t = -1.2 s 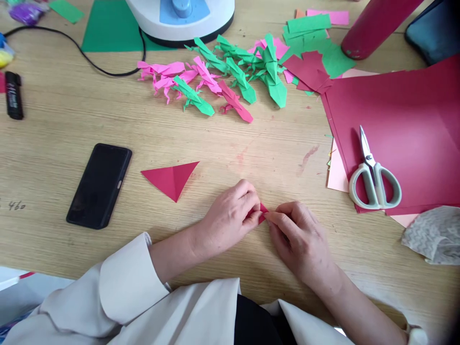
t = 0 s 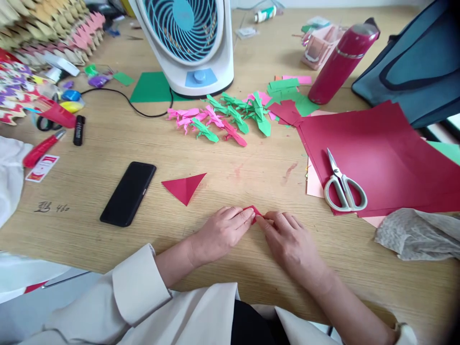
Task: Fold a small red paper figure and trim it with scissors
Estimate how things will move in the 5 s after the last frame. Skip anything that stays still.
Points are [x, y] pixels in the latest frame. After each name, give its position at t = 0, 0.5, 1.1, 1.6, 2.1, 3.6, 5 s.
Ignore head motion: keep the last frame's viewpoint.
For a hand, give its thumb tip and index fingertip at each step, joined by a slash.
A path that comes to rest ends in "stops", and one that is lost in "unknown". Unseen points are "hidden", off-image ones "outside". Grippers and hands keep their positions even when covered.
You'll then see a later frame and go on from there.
small folded red paper figure: [255, 213] [256, 214] [258, 215] [255, 217] [260, 220] [255, 206] [259, 201]
left hand: [247, 227]/[256, 217] [244, 229]/[256, 217] [241, 231]/[259, 219] [252, 215]/[253, 213] [268, 220]/[269, 209] [261, 197]/[255, 201] [259, 194]/[260, 196]
right hand: [266, 229]/[256, 219] [272, 232]/[262, 223] [278, 224]/[270, 224] [279, 223]/[270, 223] [286, 216]/[280, 216] [251, 207]/[256, 213] [256, 202]/[259, 205]

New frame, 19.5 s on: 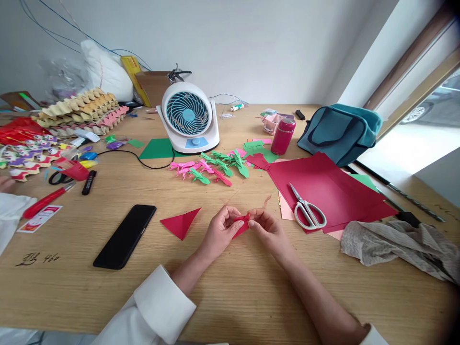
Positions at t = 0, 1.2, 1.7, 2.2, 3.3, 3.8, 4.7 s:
right hand: [250, 220]/[249, 216] [247, 222]/[249, 223] [246, 223]/[249, 225] [245, 222]/[248, 225] [246, 223]/[249, 225] [246, 223]/[249, 225] [248, 222]/[248, 222]

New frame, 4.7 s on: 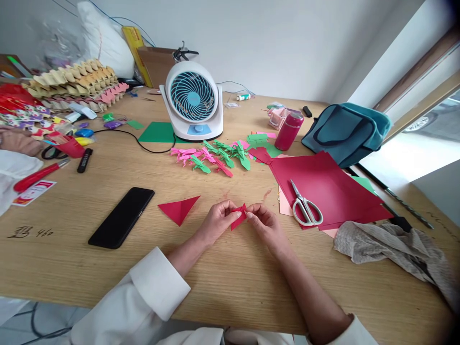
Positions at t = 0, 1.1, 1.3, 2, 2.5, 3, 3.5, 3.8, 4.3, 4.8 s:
left hand: [242, 213]/[237, 216] [243, 212]/[240, 215] [243, 212]/[240, 215] [241, 210]/[237, 215] [240, 212]/[244, 211] [238, 210]/[244, 209] [242, 213]/[245, 212] [244, 214]/[241, 215] stops
right hand: [247, 213]/[247, 213] [239, 219]/[241, 225] [239, 219]/[241, 224] [240, 219]/[241, 224] [243, 215]/[244, 221] stops

